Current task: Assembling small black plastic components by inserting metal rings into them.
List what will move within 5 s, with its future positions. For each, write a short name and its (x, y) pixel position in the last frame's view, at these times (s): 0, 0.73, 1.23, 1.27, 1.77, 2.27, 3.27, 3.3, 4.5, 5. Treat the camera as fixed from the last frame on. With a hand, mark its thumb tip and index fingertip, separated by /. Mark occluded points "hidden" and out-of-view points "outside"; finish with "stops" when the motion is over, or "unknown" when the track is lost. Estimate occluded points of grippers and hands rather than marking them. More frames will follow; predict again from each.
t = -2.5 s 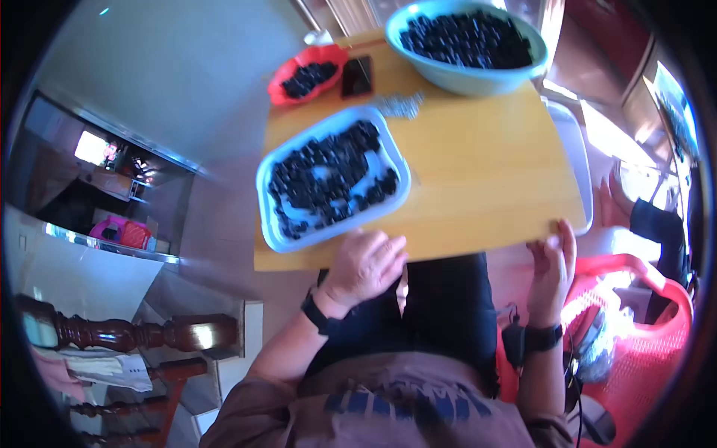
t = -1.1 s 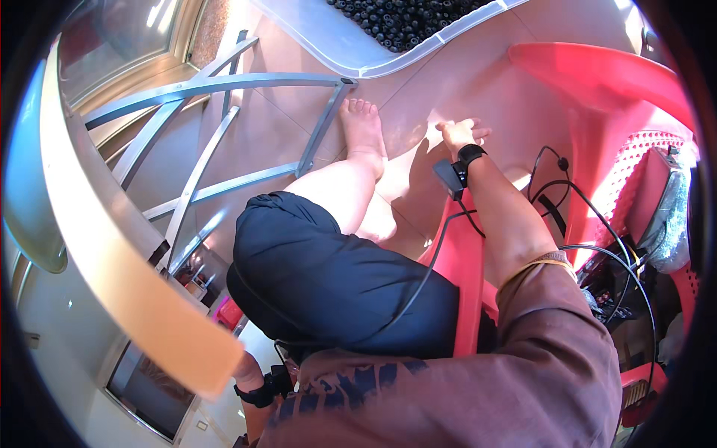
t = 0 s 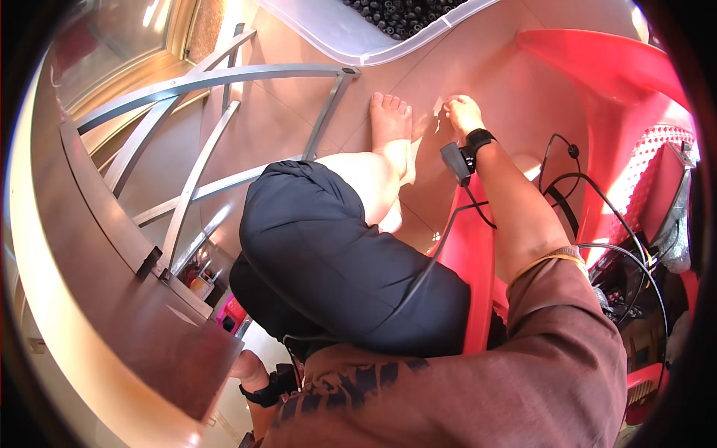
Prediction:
clear plastic bin of black parts: (387, 20) outside outside outside outside stops
left hand: (217, 356)/(202, 337) (214, 353)/(200, 336) (218, 357)/(201, 342) (218, 358)/(201, 343) (208, 357)/(195, 341) (248, 266)/(252, 239) (368, 108)/(389, 97) (367, 110)/(387, 99) (236, 312)/(241, 285) (240, 347)/(213, 330)
right hand: (447, 102)/(444, 99) (419, 8)/(430, 8) outside outside outside (437, 32)/(442, 32) (402, 39)/(399, 34) (398, 44)/(394, 38) (398, 51)/(399, 49) (412, 49)/(417, 47)

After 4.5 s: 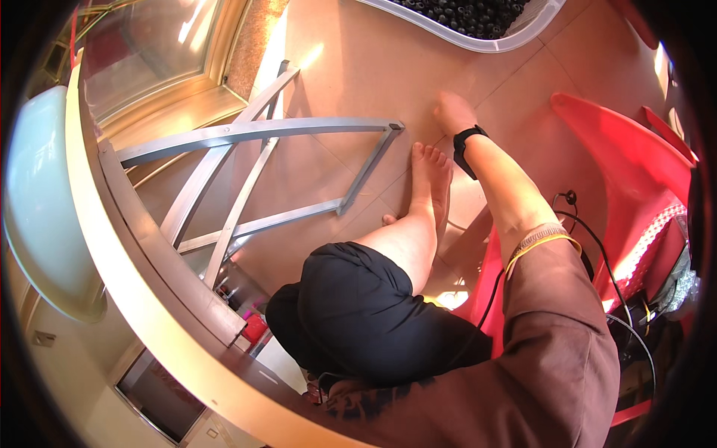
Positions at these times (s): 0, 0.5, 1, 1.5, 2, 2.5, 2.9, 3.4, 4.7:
left hand: (273, 344)/(278, 319) (278, 378)/(253, 361) (293, 366)/(268, 358) (288, 363)/(270, 359) (289, 353)/(277, 350) (290, 365)/(277, 358) (295, 368)/(278, 363) (295, 373)/(275, 368) (205, 266)/(152, 225)
right hand: (441, 107)/(442, 104) (454, 106)/(458, 103) (411, 154)/(415, 155) (416, 391)/(409, 386) (145, 241)/(149, 231) (142, 240)/(150, 228) (153, 253)/(155, 234) (180, 315)/(181, 290) (493, 44)/(488, 15)

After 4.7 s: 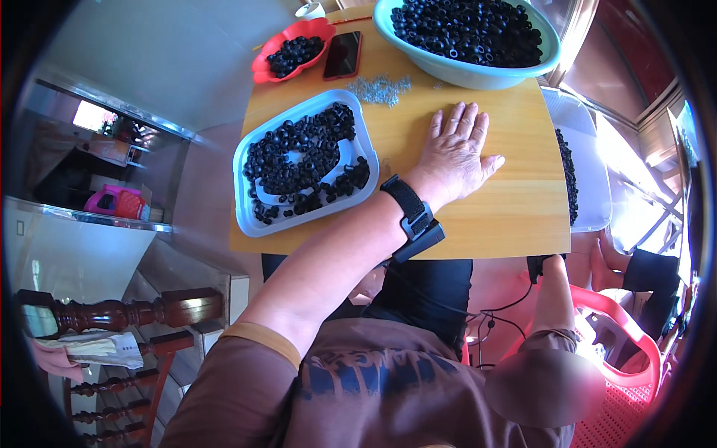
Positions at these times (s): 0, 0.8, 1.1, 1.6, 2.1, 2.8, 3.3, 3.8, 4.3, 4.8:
clear plastic bin of black parts: (575, 166) (523, 254) (520, 256) (508, 267) (478, 283) hidden hidden hidden hidden hidden
wooden folding table: (398, 125) (398, 125) (398, 125) (398, 125) (396, 121) (401, 140) (392, 150) stops
small metal spring: (437, 86) (437, 86) (437, 86) (437, 86) (437, 86) (437, 86) (437, 86) (402, 159) (349, 262) (331, 261)
left hand: (497, 159)/(479, 112) (503, 153)/(485, 110) (501, 155)/(486, 112) (484, 143)/(450, 101) (402, 255)/(413, 220) (386, 268)/(401, 244) (378, 272)/(391, 250) (354, 273)/(362, 257) (340, 271)/(341, 242) (317, 264)/(313, 243)
right hand: (531, 224)/(540, 215) (484, 282)/(491, 276) (471, 286)/(478, 284) (458, 290)/(461, 285) (508, 235)/(495, 217) (499, 269)/(490, 252) (481, 192)/(485, 180) (452, 136)/(459, 136) (345, 253)/(340, 252) (320, 246)/(319, 247)

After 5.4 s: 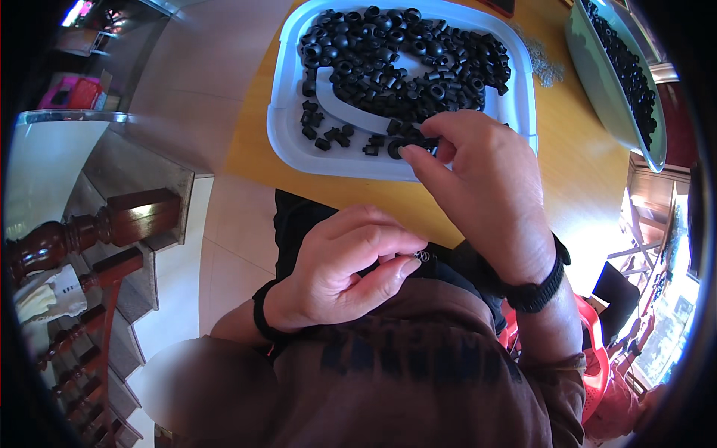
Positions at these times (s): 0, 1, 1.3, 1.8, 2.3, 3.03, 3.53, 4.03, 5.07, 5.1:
small metal spring: (422, 256) (497, 254) (520, 256) (525, 248) (528, 242) (556, 245) (552, 244) (548, 244) (532, 250) (532, 251)
round black plastic shell: (419, 142) (478, 240) (489, 249) (493, 260) (497, 241) (499, 244) (499, 244) (498, 244) (492, 248) (492, 248)
left hand: (406, 259)/(415, 245) (448, 251)/(458, 221) (453, 250)/(474, 231) (452, 269)/(487, 238) (441, 238)/(470, 199) (411, 152)/(423, 143) (413, 152)/(432, 148) (409, 148)/(424, 141) (489, 245)/(496, 214) (487, 245)/(494, 214)
right hand: (426, 151)/(440, 133) (470, 265)/(479, 219) (480, 277)/(489, 227) (480, 274)/(487, 238) (500, 248)/(482, 231) (494, 248)/(479, 231) unknown

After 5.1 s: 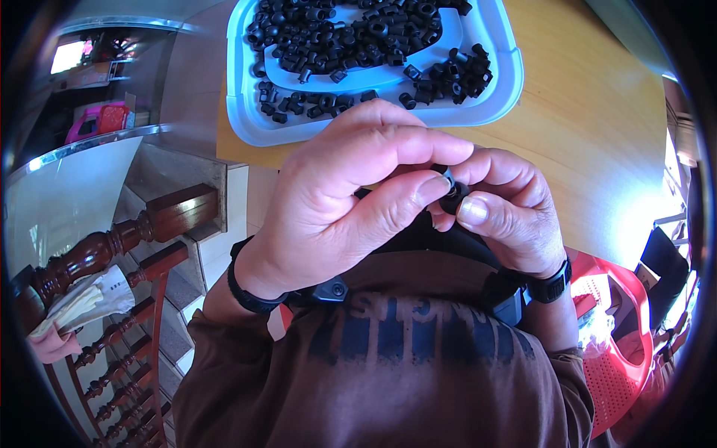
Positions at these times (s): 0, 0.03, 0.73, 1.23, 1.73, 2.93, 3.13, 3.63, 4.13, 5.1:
round black plastic shell: (454, 198) (452, 199) (454, 190) (447, 201) (444, 210) (448, 190) (432, 191) (427, 203) (428, 203) (448, 209)
small black plastic plunger: (444, 176) (442, 177) (447, 180) hidden hidden hidden hidden hidden hidden (446, 212)
left hand: (442, 194)/(458, 152) (441, 195)/(456, 152) (436, 189)/(452, 143) (414, 204)/(450, 155) (412, 216)/(450, 165) (419, 197)/(394, 177) (415, 196)/(384, 175) (412, 205)/(383, 184) (413, 210)/(392, 183) (444, 223)/(409, 195)
right hand: (466, 207)/(447, 178) (466, 207)/(447, 178) (459, 199)/(449, 178) (451, 224)/(444, 199) (454, 217)/(444, 193) (452, 209)/(437, 181) (447, 207)/(426, 190) (437, 221)/(421, 208) (439, 222)/(424, 209) (477, 187)/(444, 214)

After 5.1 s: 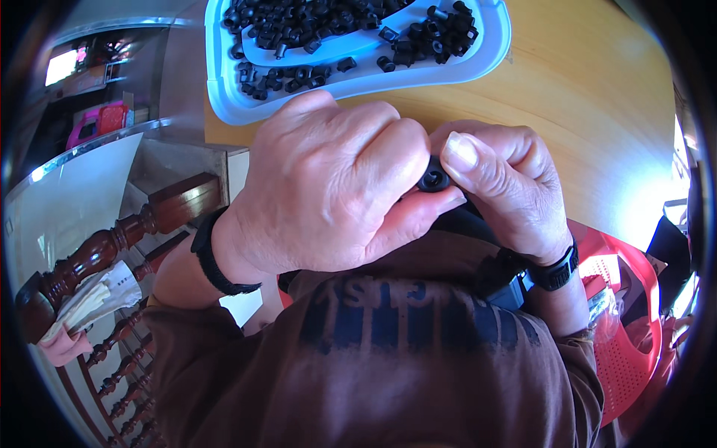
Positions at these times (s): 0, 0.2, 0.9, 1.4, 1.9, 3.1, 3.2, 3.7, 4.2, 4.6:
round black plastic shell: (434, 176) (434, 171) (438, 180) (445, 170) (479, 212) hidden hidden (534, 250) (467, 175) (459, 181)
small black plastic plunger: (432, 179) (432, 174) (440, 174) (445, 173) (482, 215) hidden hidden (534, 256) (470, 182) (458, 188)
left hand: (432, 193)/(391, 163) (437, 189)/(392, 160) (432, 148)/(396, 165) (439, 149)/(412, 150) (412, 158)/(393, 160) (447, 212)/(424, 209) (442, 211)/(421, 209) (413, 244)/(392, 188) (450, 200)/(444, 119) (449, 193)/(443, 131)
right hand: (462, 148)/(430, 181) (468, 146)/(428, 169) (457, 163)/(416, 176) (468, 134)/(416, 165) (522, 188)/(454, 229) outside outside (578, 228)/(479, 272) (513, 154)/(467, 190) (498, 160)/(451, 192)

